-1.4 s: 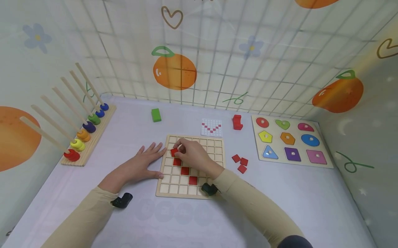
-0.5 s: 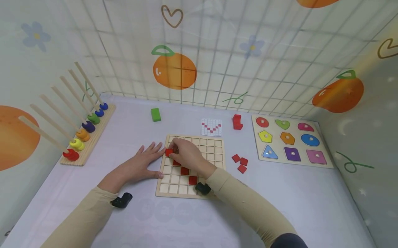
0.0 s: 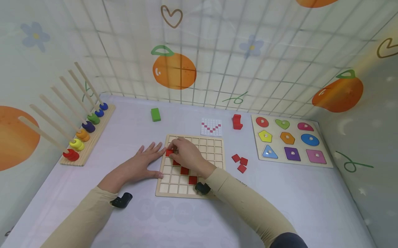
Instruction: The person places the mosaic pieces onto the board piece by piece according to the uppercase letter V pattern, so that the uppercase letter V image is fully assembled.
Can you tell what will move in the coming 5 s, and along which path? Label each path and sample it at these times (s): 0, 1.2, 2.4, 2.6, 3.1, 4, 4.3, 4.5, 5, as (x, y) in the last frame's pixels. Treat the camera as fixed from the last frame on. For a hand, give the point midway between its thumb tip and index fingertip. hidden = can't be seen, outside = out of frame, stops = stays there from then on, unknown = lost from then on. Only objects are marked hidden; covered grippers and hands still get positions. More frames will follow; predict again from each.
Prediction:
right hand: (169, 152) (170, 152) (183, 159) (186, 160) (199, 162) (228, 165) (236, 166) (239, 167) (239, 169)

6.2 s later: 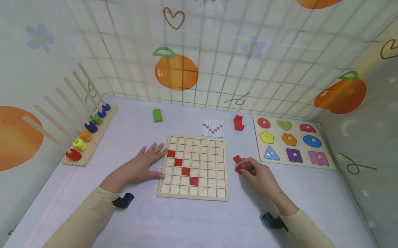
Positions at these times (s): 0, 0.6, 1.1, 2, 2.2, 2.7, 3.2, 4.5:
red square mosaic tile: (239, 169) (232, 165) (224, 166) (206, 172) stops
right hand: (238, 168) (232, 165) (222, 165) (205, 171) (203, 172) (201, 174) (201, 174) (210, 172)

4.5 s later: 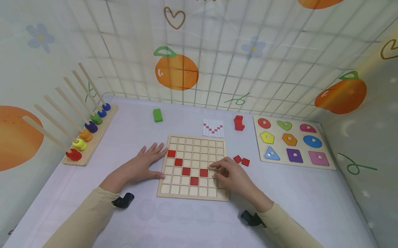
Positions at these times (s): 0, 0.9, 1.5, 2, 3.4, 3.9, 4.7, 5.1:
red square mosaic tile: (238, 159) (237, 159) (237, 159) (236, 160) (234, 160) (227, 161) (217, 165) (214, 165)
right hand: (210, 172) (233, 163) (236, 159) (235, 159) (234, 159) (227, 160) (217, 165) (213, 166)

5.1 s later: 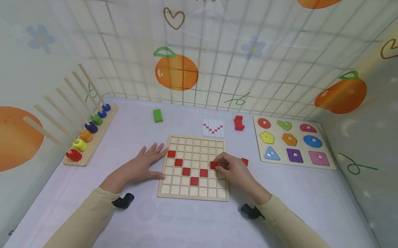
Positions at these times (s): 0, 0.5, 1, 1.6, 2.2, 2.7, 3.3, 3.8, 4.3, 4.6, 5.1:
right hand: (213, 166) (211, 166) (210, 166) (209, 166) (211, 166) (217, 166) (232, 164) (242, 161) stops

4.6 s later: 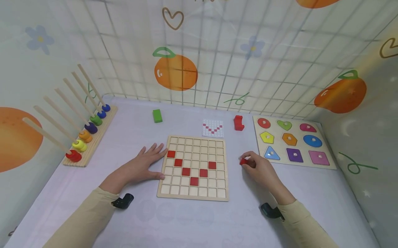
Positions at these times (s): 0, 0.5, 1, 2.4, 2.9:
red square mosaic tile: (243, 162) (241, 161) (235, 159) (220, 158) (220, 158)
right hand: (240, 162) (240, 160) (234, 157) (219, 157) (219, 159)

